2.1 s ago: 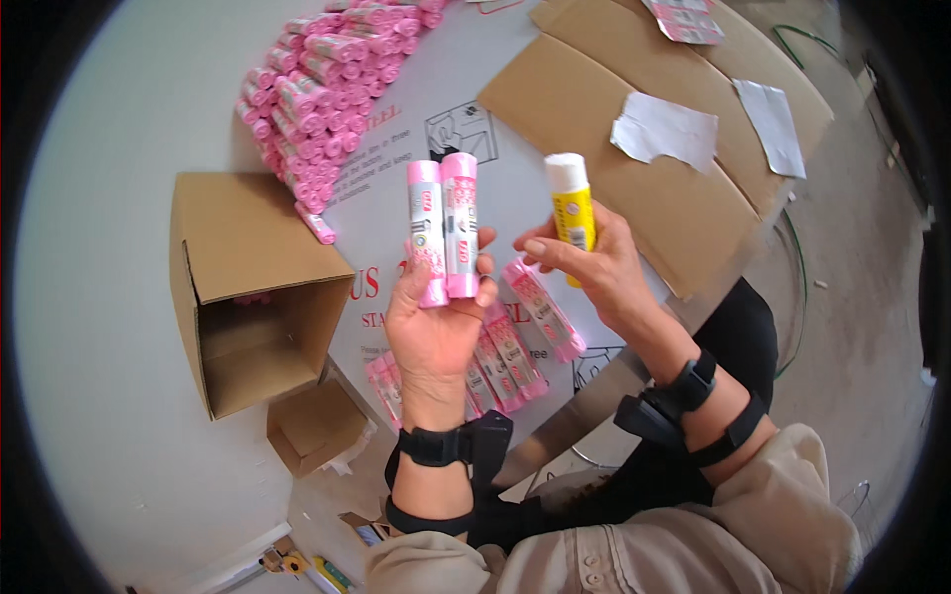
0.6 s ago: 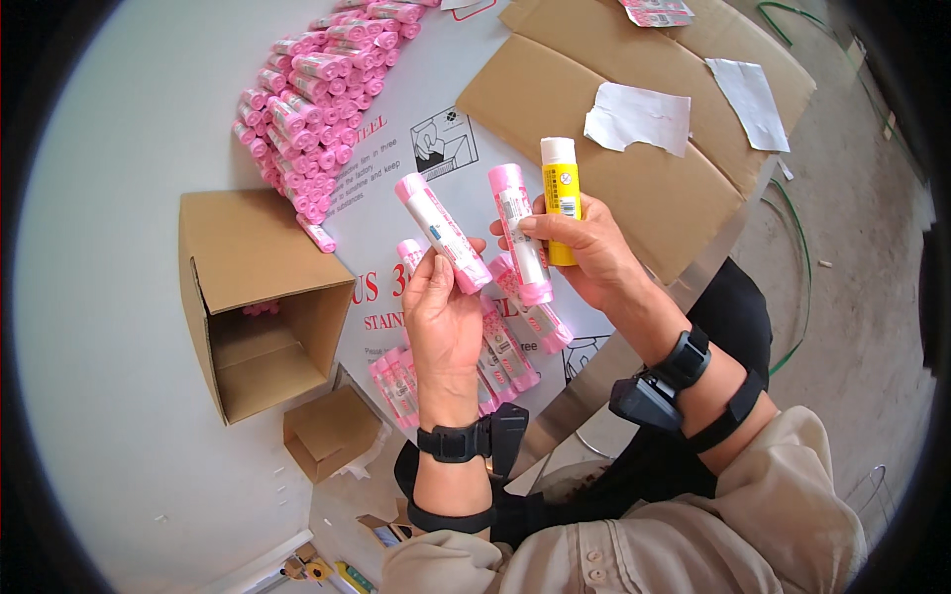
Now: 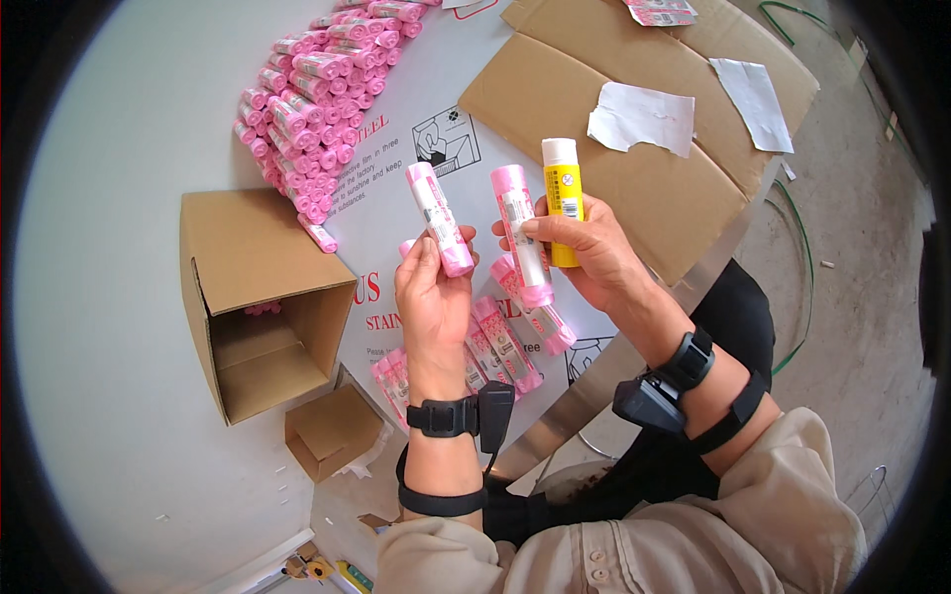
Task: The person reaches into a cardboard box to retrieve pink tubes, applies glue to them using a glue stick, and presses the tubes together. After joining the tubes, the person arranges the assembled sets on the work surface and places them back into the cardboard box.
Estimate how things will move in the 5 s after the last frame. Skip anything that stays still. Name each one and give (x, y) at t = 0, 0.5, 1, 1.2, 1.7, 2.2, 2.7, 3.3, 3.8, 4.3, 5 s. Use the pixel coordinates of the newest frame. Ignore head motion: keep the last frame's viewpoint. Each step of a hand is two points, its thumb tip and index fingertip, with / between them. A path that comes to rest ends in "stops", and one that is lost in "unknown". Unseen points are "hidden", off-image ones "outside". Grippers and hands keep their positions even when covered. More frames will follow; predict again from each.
left hand: (423, 240)/(442, 221) (439, 227)/(440, 213) (439, 228)/(437, 212) (441, 228)/(435, 211) (446, 221)/(427, 210) (452, 227)/(427, 216) (534, 252)/(505, 223) (531, 252)/(508, 230) (532, 251)/(497, 226) (462, 233)/(436, 212) (453, 240)/(430, 220)

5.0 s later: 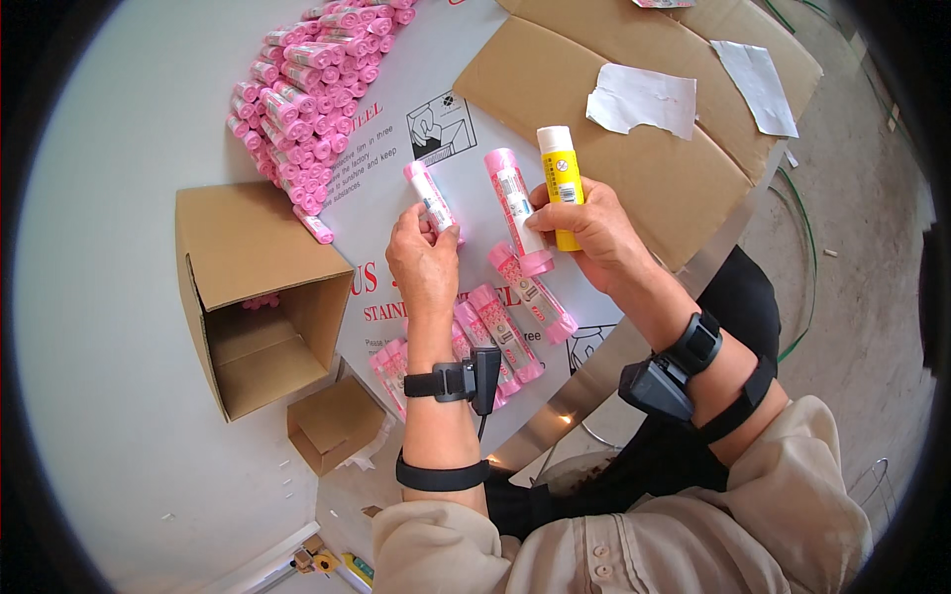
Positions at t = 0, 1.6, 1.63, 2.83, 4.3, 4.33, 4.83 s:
yellow glue stick: (563, 186) (554, 185) (550, 183) (542, 184) (545, 194) stops
pink tube with label: (434, 202) (430, 214) (429, 214) (412, 237) (446, 356) (446, 354) (454, 359)
pink tube with label: (517, 211) (538, 208) stops
left hand: (451, 227)/(427, 208) (449, 230)/(433, 217) (450, 231)/(432, 217) (438, 265)/(408, 243) (422, 359)/(377, 328) (426, 357)/(385, 324) (435, 339)/(397, 306)
right hand: (529, 217)/(535, 200) (548, 214)/(539, 171) (545, 214)/(536, 171) (556, 212)/(535, 166) (506, 346)/(491, 317) (504, 346)/(490, 317) (491, 364)/(484, 337)

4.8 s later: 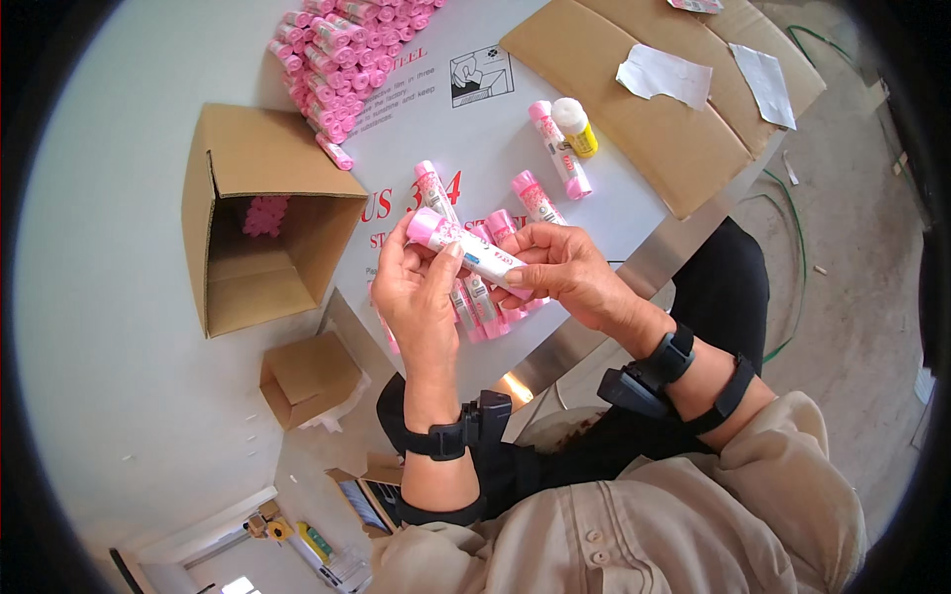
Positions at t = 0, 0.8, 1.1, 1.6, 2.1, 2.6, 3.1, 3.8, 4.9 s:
pink tube with label: (475, 255) (464, 186) (464, 174) (484, 151) stops
pink tube with label: (560, 150) (560, 150) (552, 150) (522, 145) stops
left hand: (455, 242)/(420, 211) (461, 185)/(444, 160) (459, 173)/(446, 153) (484, 147)/(472, 136) (390, 253)/(383, 239) (421, 345)/(391, 325) (416, 321)/(397, 313) (405, 329)/(391, 315) (425, 319)/(384, 294)
right hand: (506, 273)/(500, 254) (577, 194)/(604, 192) (565, 198)/(588, 197) (542, 196)/(565, 190) (580, 200)/(582, 171) (557, 340)/(559, 334) (504, 359)/(507, 351) (492, 362)/(500, 356) (495, 366)/(500, 363)

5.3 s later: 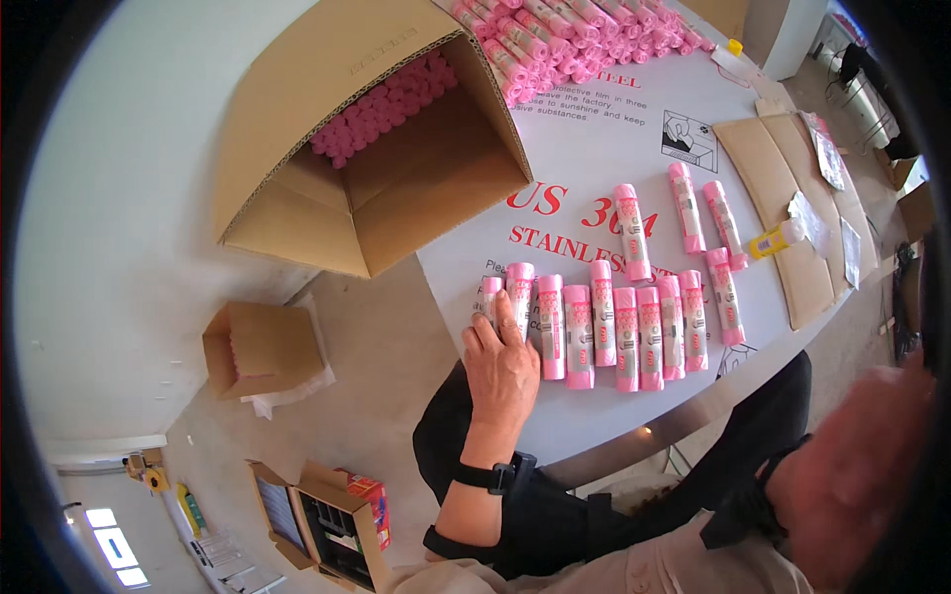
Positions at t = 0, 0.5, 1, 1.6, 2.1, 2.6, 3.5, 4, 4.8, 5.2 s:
pink tube with label: (489, 315) (493, 314) (447, 292) hidden hidden hidden hidden hidden hidden hidden
pink tube with label: (517, 306) (520, 312) (464, 285) hidden hidden hidden hidden hidden hidden hidden
pink tube with label: (551, 327) (551, 327) (551, 327) (551, 327) (551, 327) (551, 327) (498, 286) hidden hidden hidden
pink tube with label: (578, 337) (578, 337) (578, 337) (578, 337) (578, 337) (578, 337) (521, 288) hidden hidden hidden
pink tube with label: (602, 313) (602, 313) (602, 313) (602, 313) (602, 313) (602, 313) (602, 313) (602, 313) (588, 318) (592, 343)
left hand: (524, 344)/(499, 294) (524, 349)/(493, 294) (484, 319)/(437, 277) (395, 80)/(384, 67) (407, 78)/(398, 66) (569, 366)/(538, 306) (527, 334)/(499, 274) (373, 74)/(368, 63) (580, 339)/(568, 287) (621, 380)/(594, 316)

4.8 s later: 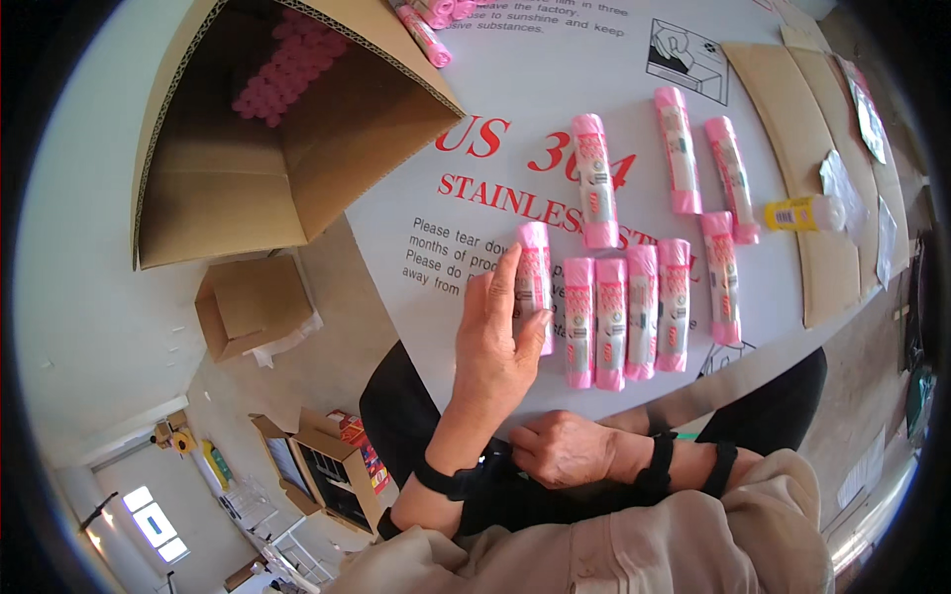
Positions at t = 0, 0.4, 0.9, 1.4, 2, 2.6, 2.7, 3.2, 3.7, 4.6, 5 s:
pink tube with label: (535, 287) (540, 317) (392, 213) hidden hidden hidden hidden hidden hidden hidden hidden
pink tube with label: (578, 322) (571, 317) (414, 201) hidden hidden hidden hidden hidden hidden hidden hidden
pink tube with label: (611, 324) (611, 324) (611, 324) (611, 324) (611, 324) (617, 302) (623, 300) (598, 289) (574, 287) hidden hidden
pink tube with label: (640, 312) (640, 312) (640, 312) (640, 312) (640, 312) (640, 312) (649, 302) (628, 298) (602, 310) hidden hidden
left hand: (532, 307)/(513, 246) (581, 358)/(545, 284) (434, 256)/(385, 194) (276, 74)/(272, 64) (594, 323)/(573, 270) (627, 336)/(603, 252) (637, 341)/(616, 241) (612, 346)/(584, 251) (570, 354)/(547, 272) (233, 77)/(224, 74) (218, 106)/(218, 99)
right hand: (533, 467)/(534, 457) (556, 489)/(556, 482) (554, 450)/(550, 440) (549, 442)/(537, 427) (551, 496)/(546, 485) (547, 487)/(549, 481) (544, 484)/(544, 479) (552, 489)/(558, 484) (546, 488)/(551, 484) (542, 466)/(533, 459) (532, 490)/(529, 477)

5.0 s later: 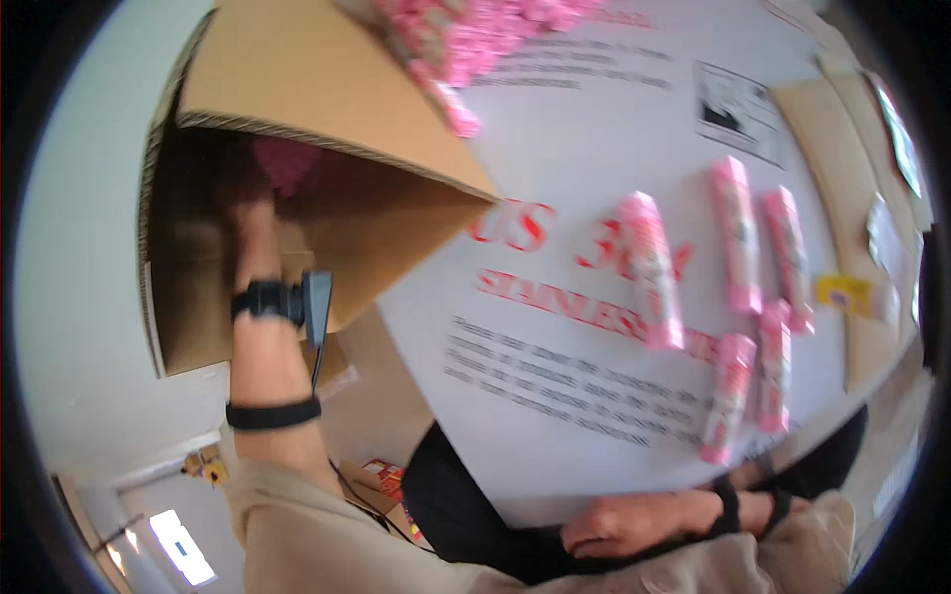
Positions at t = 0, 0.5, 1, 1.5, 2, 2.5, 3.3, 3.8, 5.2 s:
pink tube with label: (727, 398) (731, 390) (708, 376) (675, 381) (253, 175) hidden hidden hidden hidden
pink tube with label: (774, 367) (774, 367) (743, 390) (704, 399) (262, 185) hidden hidden hidden hidden
pink tube with label: (651, 270) (651, 270) (651, 270) (651, 270) (651, 270) (537, 255) (607, 265) (610, 264) (619, 263)
left hand: (246, 169)/(246, 161) (721, 429)/(713, 351) (704, 416)/(690, 351) (664, 433)/(671, 370) (274, 202)/(259, 190) unknown
right hand: (581, 563)/(579, 550) (761, 443)/(765, 436) (736, 398)/(748, 387) (727, 412)/(737, 407) (682, 440)/(683, 400) (544, 343)/(524, 305) (621, 359)/(589, 290) (621, 354)/(595, 292) (624, 351)/(599, 294)

